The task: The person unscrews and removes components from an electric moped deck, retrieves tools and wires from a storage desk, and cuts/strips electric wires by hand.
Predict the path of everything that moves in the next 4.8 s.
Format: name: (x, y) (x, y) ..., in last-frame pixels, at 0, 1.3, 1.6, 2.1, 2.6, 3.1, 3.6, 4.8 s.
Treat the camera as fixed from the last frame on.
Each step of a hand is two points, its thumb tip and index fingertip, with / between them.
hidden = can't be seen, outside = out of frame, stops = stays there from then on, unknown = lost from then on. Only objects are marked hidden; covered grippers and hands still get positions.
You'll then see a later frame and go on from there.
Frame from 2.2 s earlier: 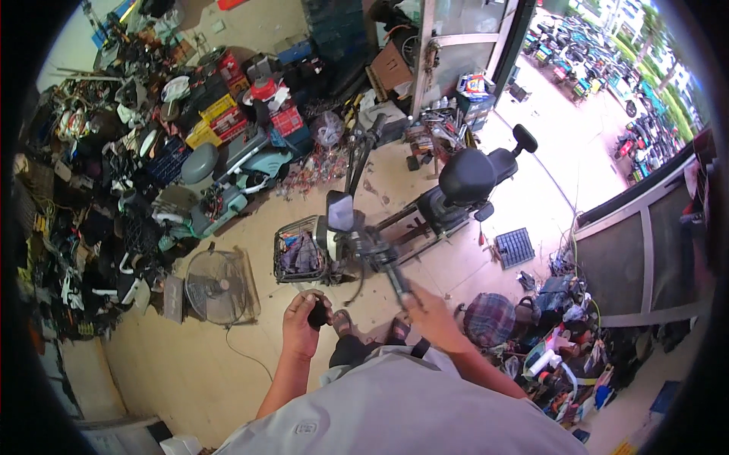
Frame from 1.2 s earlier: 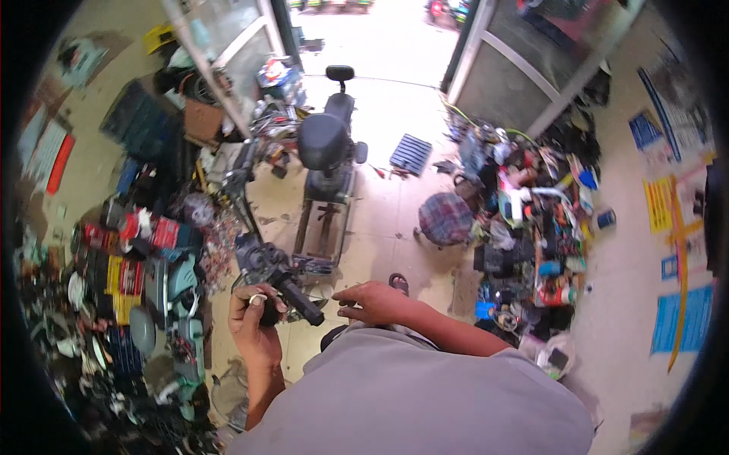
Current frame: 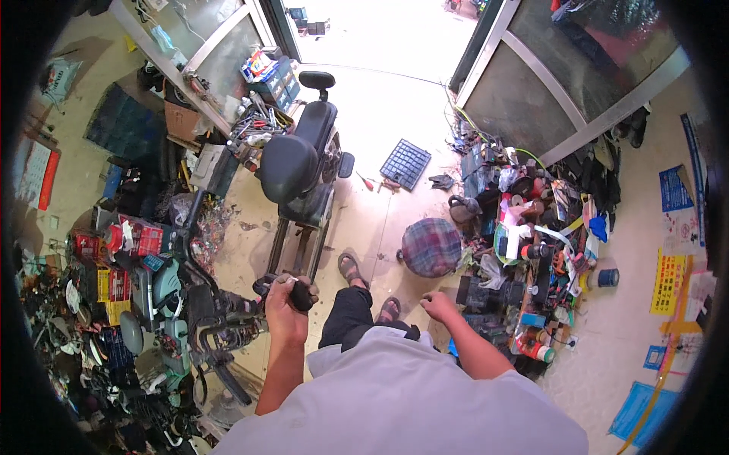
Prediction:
black key fob with metal clip: (300, 295) (345, 220) (348, 213) (345, 217) (341, 226) (358, 200) hidden (351, 233)
black plastic deck cover panel: (404, 165) (404, 165) (404, 165) (403, 165) (407, 156) (379, 148) (349, 191) (356, 229)
left hand: (288, 283)/(292, 276) (348, 220)/(352, 219) (349, 212)/(354, 210) (349, 217)/(353, 212) (342, 227)/(346, 223) (357, 193)/(358, 181) (347, 214)/(344, 204) (357, 234)/(351, 231)
right hand: (421, 301)/(424, 297) (442, 243)/(442, 233) (440, 248)/(443, 241) (415, 187)/(416, 189) (409, 165)/(412, 168) (415, 154)/(413, 151) (377, 200)/(371, 187) (362, 226)/(361, 220)

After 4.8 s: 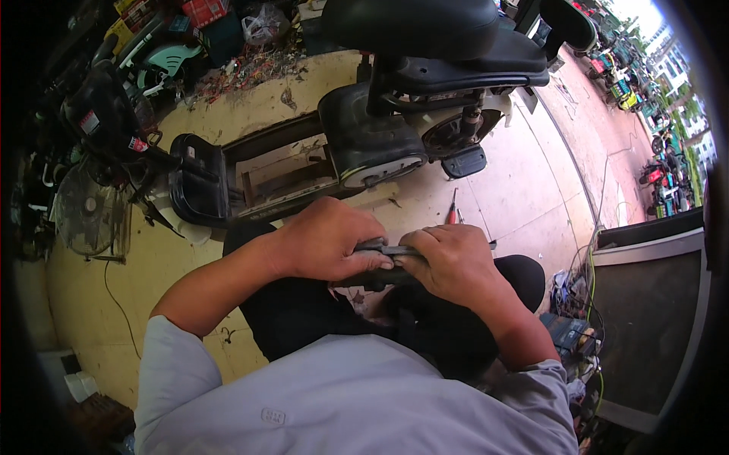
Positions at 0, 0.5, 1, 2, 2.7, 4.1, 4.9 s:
black key fob with metal clip: (371, 246) hidden hidden hidden (253, 236) stops
black plastic deck cover panel: (393, 255) (402, 280) (405, 276) (225, 120) (276, 147) (258, 156) (262, 159)
left hand: (379, 263)/(378, 244) (381, 289)/(376, 277) (393, 279)/(379, 269) (130, 214)/(147, 190) (241, 205)/(250, 206) (240, 211)/(252, 216) (239, 212)/(249, 220)
right hand: (405, 263)/(419, 250) (414, 287)/(429, 277) (421, 277)/(432, 271) (332, 157)/(346, 124) (360, 158)/(356, 149) (333, 149)/(339, 141) (335, 160)/(338, 151)

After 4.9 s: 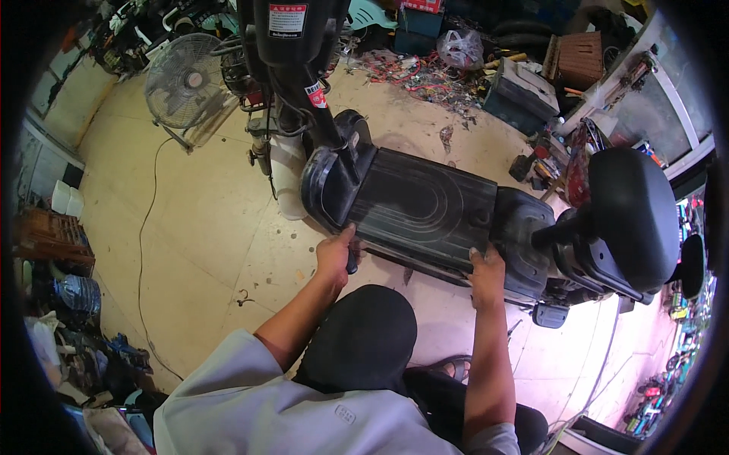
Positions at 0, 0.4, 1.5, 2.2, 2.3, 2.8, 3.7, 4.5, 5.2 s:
black key fob with metal clip: (352, 259) (355, 254) (351, 258) (351, 243) (362, 224) (506, 242) hidden hidden hidden
black plastic deck cover panel: (421, 208) (425, 203) (424, 209) (431, 213) (425, 211) (481, 293) hidden hidden hidden
left hand: (352, 225)/(357, 238) (353, 223)/(360, 233) (351, 226)/(352, 235) (359, 210)/(359, 215) (371, 194)/(373, 199) (537, 226)/(535, 229) (539, 334)/(535, 332) (539, 326)/(535, 323) (537, 333)/(534, 330)
right hand: (473, 251)/(477, 241) (478, 245)/(485, 228) (469, 252)/(487, 235) unknown

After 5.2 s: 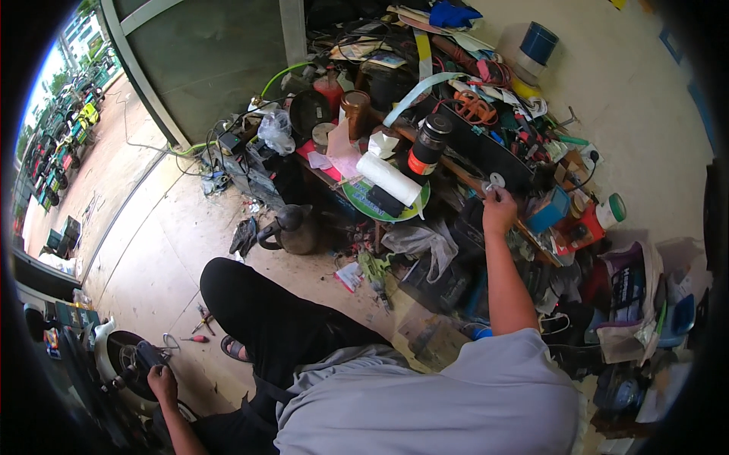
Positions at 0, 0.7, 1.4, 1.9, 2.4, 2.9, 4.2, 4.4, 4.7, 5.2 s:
black key fob with metal clip: hidden hidden hidden hidden hidden hidden (163, 370) (154, 382) (142, 408) outside
small metal key ring with key: hidden hidden hidden hidden hidden hidden (317, 241) (229, 242) (113, 378) hidden
left hand: (163, 365)/(166, 368) (163, 367)/(166, 370) (167, 368)/(169, 371) (166, 367)/(168, 368) (169, 367)/(170, 369) (175, 364)/(172, 360) (164, 366)/(166, 365) (156, 372)/(158, 369) (124, 391)/(120, 381) (164, 452)/(167, 451)
right hand: (491, 187)/(493, 186) (480, 183)/(483, 182) (472, 158)/(476, 160) (470, 157)/(473, 161) (471, 155)/(474, 163) (474, 148)/(478, 152) (314, 235)/(316, 240) (228, 239)/(232, 244) (113, 375)/(121, 370) (199, 274)/(198, 260)

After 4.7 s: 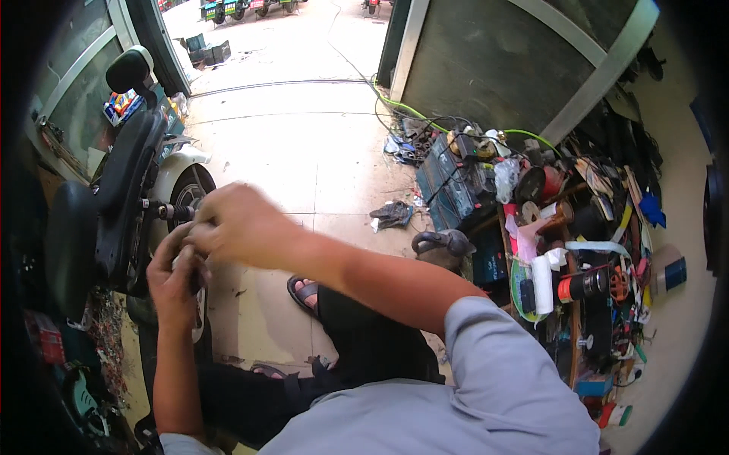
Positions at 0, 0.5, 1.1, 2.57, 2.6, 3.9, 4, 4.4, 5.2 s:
black key fob with metal clip: (194, 280) (161, 340) (185, 336) (186, 352) (185, 350) (197, 337) (198, 329) (177, 314) (117, 332)
dark work glove: (392, 214) (392, 214) (378, 255) hidden hidden hidden hidden hidden hidden
red-handled screwdriver: (269, 244) (269, 244) (269, 244) (269, 244) (269, 244) (416, 233) (426, 225) hidden hidden
brown-handled screwdriver with yellow collar: (304, 239) (304, 239) (304, 239) (283, 227) (277, 230) (421, 227) (430, 224) hidden hidden
reddish-handled pliers: (298, 237) (298, 237) (298, 237) (276, 231) (270, 234) hidden hidden hidden hidden
small metal key ring with key: (194, 225) hidden hidden hidden hidden hidden hidden hidden (116, 307)
left hand: (190, 247)/(193, 232) (151, 319)/(155, 320) (180, 314)/(183, 314) (188, 339)/(190, 339) (189, 336)/(191, 337) (205, 329)/(205, 329) (205, 323)/(206, 323) (186, 304)/(186, 302) (113, 310)/(110, 305)
right hand: (206, 229)/(216, 229) (333, 204)/(341, 193) (382, 263)/(380, 261) (292, 236)/(294, 227) (285, 239)/(286, 230) (395, 243)/(401, 235) (404, 233)/(411, 226) (342, 272)/(344, 271) (116, 300)/(118, 297)

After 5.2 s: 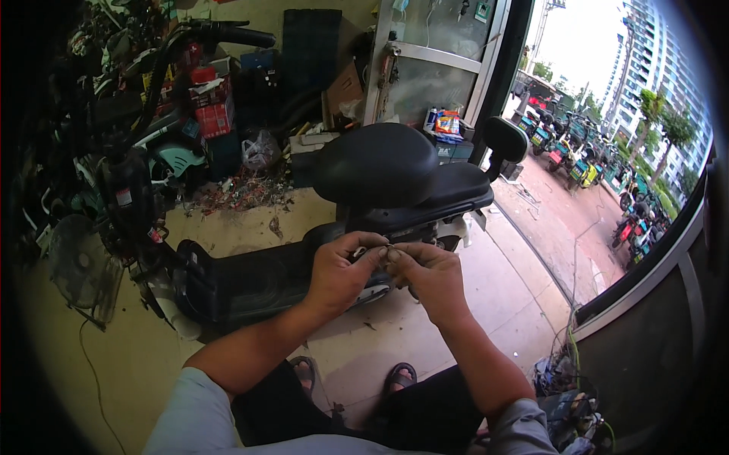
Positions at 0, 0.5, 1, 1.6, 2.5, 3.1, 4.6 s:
black key fob with metal clip: (358, 255) (358, 260) (364, 263) (383, 271) (383, 273) (383, 274) (384, 303)
small metal key ring with key: (386, 251) (387, 257) (390, 255) (409, 268) (410, 269) (402, 276) (385, 266)
left hand: (382, 248)/(383, 243) (380, 255)/(382, 249) (382, 263)/(388, 247) (404, 280)/(409, 261) (403, 280)/(407, 259) (401, 280)/(404, 273) (384, 261)/(390, 255)
right hand: (397, 252)/(393, 249) (398, 259)/(391, 257) (397, 262)/(392, 262) (417, 268)/(410, 270) (412, 272)/(411, 274) (406, 288)/(412, 279) (391, 307)/(390, 279)

